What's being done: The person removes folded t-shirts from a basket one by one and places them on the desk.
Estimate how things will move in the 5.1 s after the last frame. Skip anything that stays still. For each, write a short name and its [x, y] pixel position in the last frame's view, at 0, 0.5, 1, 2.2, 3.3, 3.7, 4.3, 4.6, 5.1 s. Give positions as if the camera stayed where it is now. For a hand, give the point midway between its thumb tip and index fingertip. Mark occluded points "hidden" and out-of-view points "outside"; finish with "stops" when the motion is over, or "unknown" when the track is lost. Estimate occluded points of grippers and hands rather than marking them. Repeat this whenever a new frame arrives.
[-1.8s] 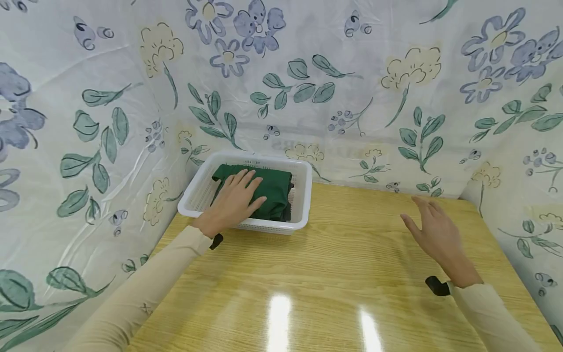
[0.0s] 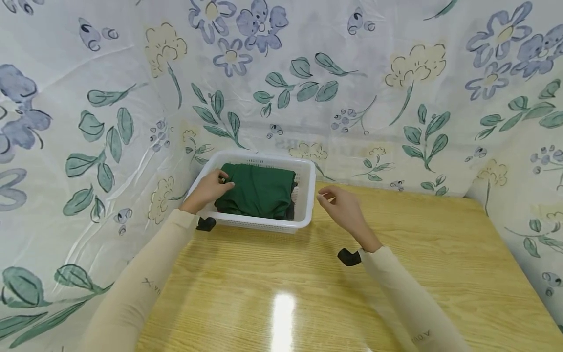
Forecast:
folded green t-shirt: [257, 192] [257, 192] [257, 192] [253, 191] [253, 190] [254, 190] [262, 185] [270, 184] [288, 181]
left hand: [218, 180] [216, 179] [216, 182] [219, 173] [224, 183] [224, 180] [233, 177] [241, 176] [258, 174]
right hand: [303, 195] [280, 191] [270, 187] [264, 179] [259, 186] [262, 183] [273, 179] [281, 178] [298, 177]

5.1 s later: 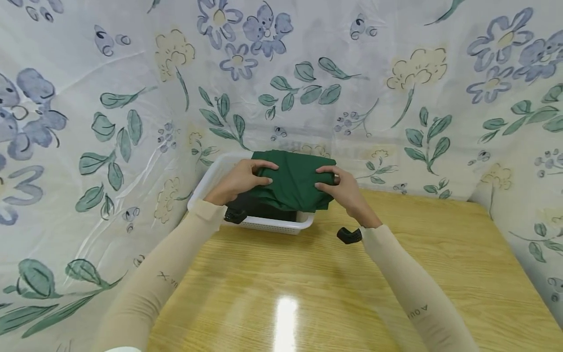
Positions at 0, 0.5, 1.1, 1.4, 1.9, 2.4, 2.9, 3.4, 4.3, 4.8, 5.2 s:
folded green t-shirt: [291, 180] [310, 178] [336, 182] [343, 185] [352, 193] [351, 200] [352, 208] [354, 213] stops
left hand: [262, 175] [279, 173] [303, 176] [311, 180] [323, 188] [325, 196] [326, 204] [322, 209] [325, 212] [319, 187] [297, 179]
right hand: [301, 178] [320, 178] [344, 182] [351, 186] [360, 193] [356, 200] [352, 205] [353, 209] [356, 206] [347, 191] [328, 182]

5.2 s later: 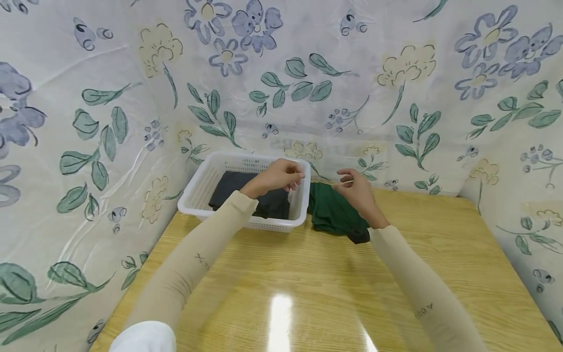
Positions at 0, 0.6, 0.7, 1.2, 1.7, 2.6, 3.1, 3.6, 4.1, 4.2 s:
folded dark gray t-shirt: [251, 197] [251, 197] [251, 197] [251, 197] [251, 197] [247, 194] [247, 193] [246, 191] [249, 184] [249, 183]
left hand: [289, 176] [266, 174] [262, 175] [239, 172] [220, 176] [218, 185] [221, 188] [217, 184] [218, 171] [219, 170]
right hand: [320, 179] [288, 178] [282, 179] [261, 187] [259, 188] [255, 191] [250, 194] [249, 192] [255, 181] [256, 179]

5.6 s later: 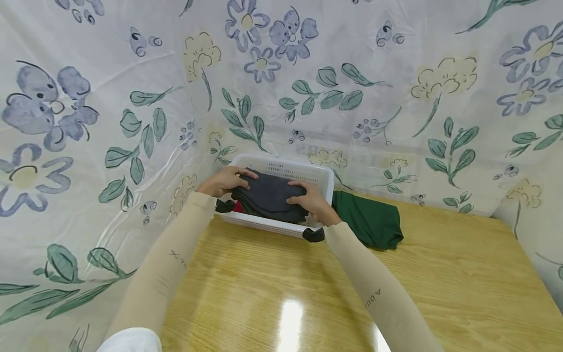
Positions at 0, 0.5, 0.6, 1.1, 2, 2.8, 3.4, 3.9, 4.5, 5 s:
folded dark gray t-shirt: [271, 197] [273, 191] [274, 188] [281, 182] [271, 193] [276, 185] [291, 179] [309, 179] [330, 181] [357, 187]
left hand: [240, 181] [240, 178] [241, 176] [247, 170] [240, 181] [242, 174] [255, 169] [272, 171] [293, 173] [317, 178]
right hand: [273, 191] [277, 184] [279, 182] [287, 178] [273, 191] [280, 181] [297, 175] [317, 176] [341, 179] [367, 185]

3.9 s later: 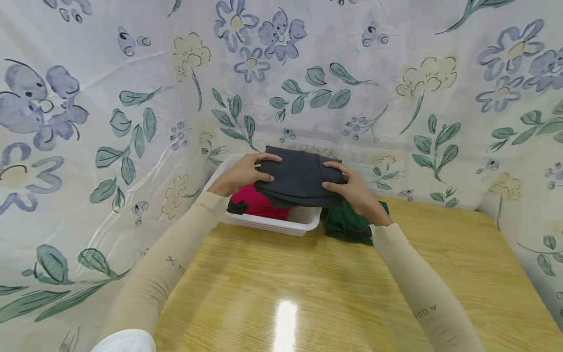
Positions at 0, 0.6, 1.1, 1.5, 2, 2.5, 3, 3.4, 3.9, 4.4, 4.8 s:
folded dark gray t-shirt: [300, 177] [321, 178] [349, 183] [368, 189] [386, 196] [405, 205] [422, 209] [430, 214] [430, 219] [428, 225] [428, 225]
left hand: [264, 170] [285, 171] [308, 176] [325, 181] [342, 188] [361, 197] [379, 200] [386, 207] [388, 212] [384, 216] [383, 214]
right hand: [308, 174] [331, 176] [356, 181] [374, 187] [391, 193] [410, 203] [429, 206] [436, 211] [436, 217] [432, 223] [431, 222]

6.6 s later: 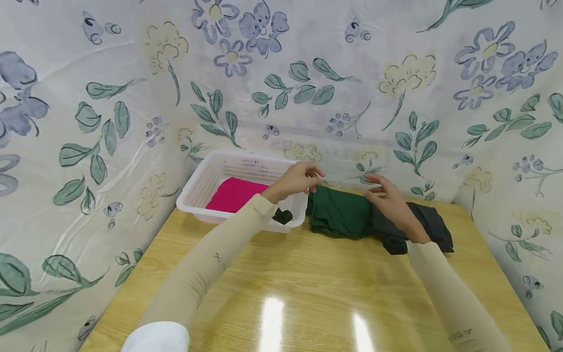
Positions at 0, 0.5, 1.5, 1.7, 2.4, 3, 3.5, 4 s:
left hand: [308, 179] [284, 177] [233, 176] [222, 177] [213, 182] [220, 190] [223, 197] [225, 197]
right hand: [348, 183] [321, 184] [270, 191] [260, 193] [252, 193] [250, 196] [247, 197] [246, 199]

